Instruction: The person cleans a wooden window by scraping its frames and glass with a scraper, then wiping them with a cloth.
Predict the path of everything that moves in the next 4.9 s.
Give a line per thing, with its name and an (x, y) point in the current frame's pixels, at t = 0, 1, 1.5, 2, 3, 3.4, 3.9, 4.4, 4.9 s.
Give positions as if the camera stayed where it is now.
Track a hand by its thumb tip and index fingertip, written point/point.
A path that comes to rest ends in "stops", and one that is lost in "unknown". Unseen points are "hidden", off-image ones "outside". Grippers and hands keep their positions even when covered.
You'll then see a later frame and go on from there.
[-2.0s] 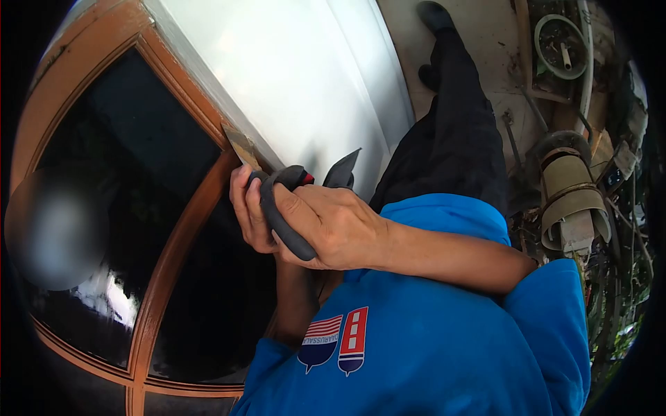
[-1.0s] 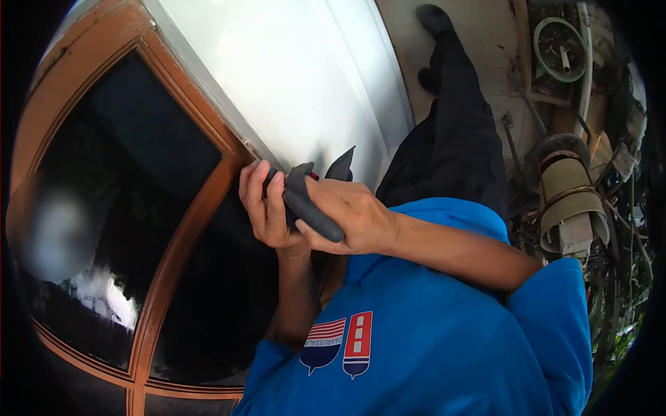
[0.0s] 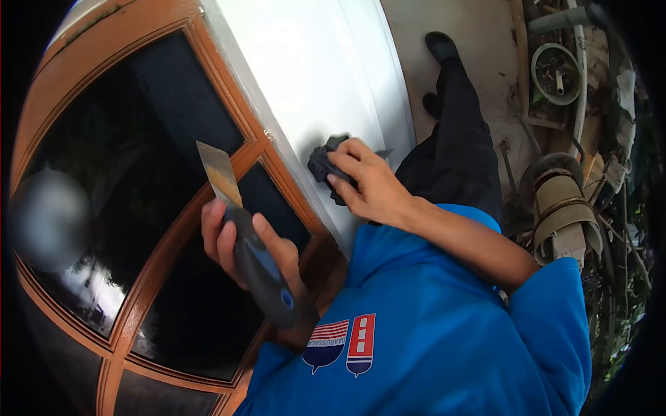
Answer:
scraper with black and blue handle: (243, 234) (251, 261) (258, 246) (267, 217) (273, 203) (272, 200) (274, 201) (273, 206) (270, 195)
dark gray cloth with red patch: (330, 164) (280, 159) (281, 151) (301, 182) (310, 175) (310, 173) (310, 174) (313, 180) (309, 171)
left hand: (253, 217)/(226, 220) (260, 246)/(234, 254) (268, 234)/(243, 242) (290, 216)/(259, 203) (293, 196)/(269, 177) (292, 193)/(267, 174) (292, 193)/(271, 172) (295, 209)/(266, 175) (286, 202)/(264, 168)
right hand: (331, 179)/(324, 156) (282, 169)/(279, 145) (285, 174)/(278, 153) (291, 267)/(273, 203) (289, 223)/(281, 189) (287, 220)/(280, 185) (286, 222)/(280, 184) (285, 237)/(281, 185) (280, 224)/(278, 176)

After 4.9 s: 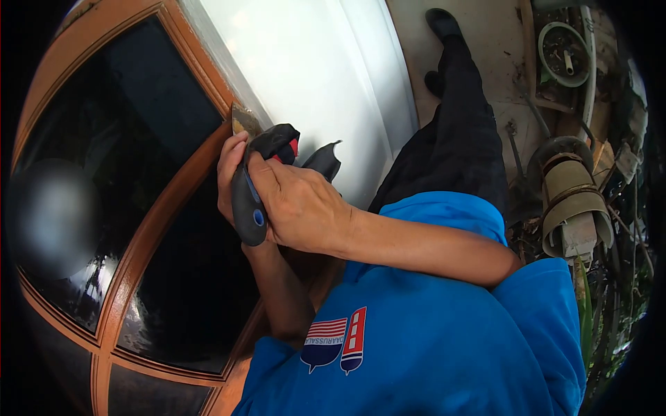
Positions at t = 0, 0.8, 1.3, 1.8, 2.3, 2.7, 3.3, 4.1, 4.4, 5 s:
scraper with black and blue handle: (243, 177) (228, 178) (229, 172) (235, 176) (241, 177) (236, 179) (244, 173) (206, 277) (219, 293) (240, 313)
dark gray cloth with red patch: (287, 149) (279, 152) (280, 152) (283, 154) (286, 153) (283, 156) (287, 149) (277, 128) (266, 160) (270, 160)
left hand: (259, 184)/(235, 146) (228, 202)/(226, 140) (251, 154)/(226, 143) (233, 187)/(229, 143) (228, 205)/(235, 142) (225, 205)/(232, 146) (239, 183)/(240, 139) (217, 263)/(181, 268) (231, 280)/(197, 284) (255, 305)/(222, 306)
right hand: (258, 208)/(252, 155) (240, 201)/(235, 162) (245, 194)/(240, 176) (240, 206)/(244, 176) (236, 213)/(250, 176) (238, 211)/(246, 177) (247, 201)/(254, 169) (282, 162)/(280, 154) (280, 169)/(269, 149) (279, 162)/(267, 147)

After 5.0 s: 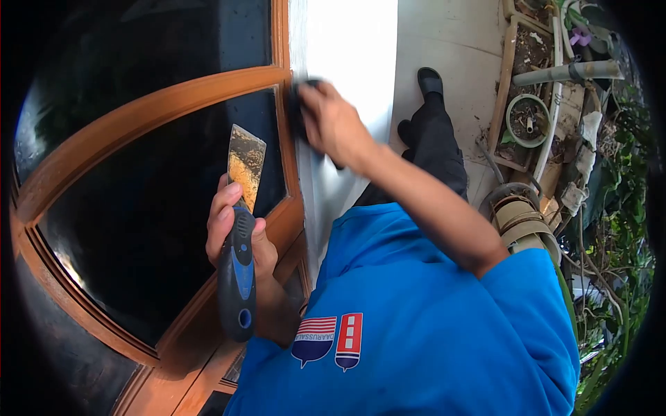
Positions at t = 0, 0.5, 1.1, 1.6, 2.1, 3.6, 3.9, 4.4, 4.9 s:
scraper with black and blue handle: (240, 227) (241, 232) (250, 202) (243, 202) (240, 211) (238, 237) (235, 232) (239, 226) (228, 195)
dark gray cloth with red patch: (301, 109) (308, 159) (305, 77) (288, 37) outside (134, 26) (276, 33) (67, 105) hidden
left hand: (261, 222)/(225, 208) (260, 228)/(225, 212) (274, 202)/(243, 183) (268, 199)/(236, 180) (265, 208)/(235, 189) (260, 229)/(231, 218) (257, 222)/(227, 213) (257, 221)/(228, 213) (252, 190)/(211, 179)
right hand: (308, 113)/(304, 97) (315, 178)/(306, 166) (304, 98)/(295, 80) (288, 59)/(286, 48) outside (169, 85)/(133, 58) (284, 64)/(262, 39) (92, 163)/(72, 135) (97, 76)/(71, 63)

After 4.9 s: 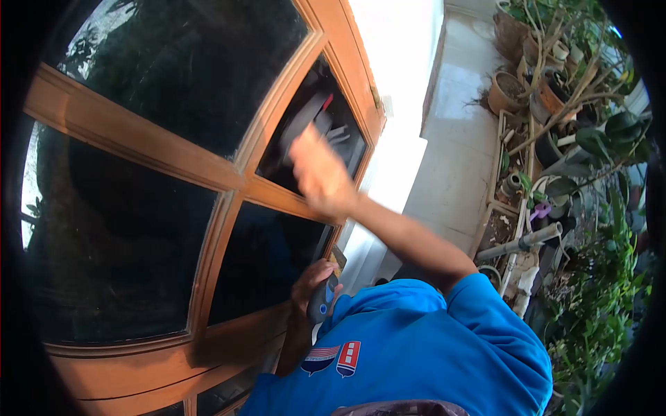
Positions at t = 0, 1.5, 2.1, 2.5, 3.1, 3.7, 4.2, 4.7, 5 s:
scraper with black and blue handle: (329, 283) (330, 292) (314, 314) (300, 334) (287, 345) (288, 355) (284, 357) (281, 350) (281, 345)
dark gray cloth with red patch: (302, 125) (242, 143) (259, 208) (210, 281) (210, 257) (203, 311) (213, 265) (233, 195) (237, 192)
left hand: (338, 286)/(331, 272) (342, 289)/(328, 276) (327, 308)/(311, 297) (309, 323)/(294, 314) (296, 339)/(280, 331) (297, 347)/(280, 342) (293, 349)/(276, 345) (292, 347)/(279, 339) (292, 344)/(280, 336)
right hand: (297, 176)/(289, 148) (267, 177)/(239, 165) (269, 231)/(246, 226) (230, 301)/(212, 301) (232, 291)/(208, 279) (226, 335)/(199, 328) (236, 301)/(206, 288) (247, 223)/(223, 219) (259, 220)/(232, 215)

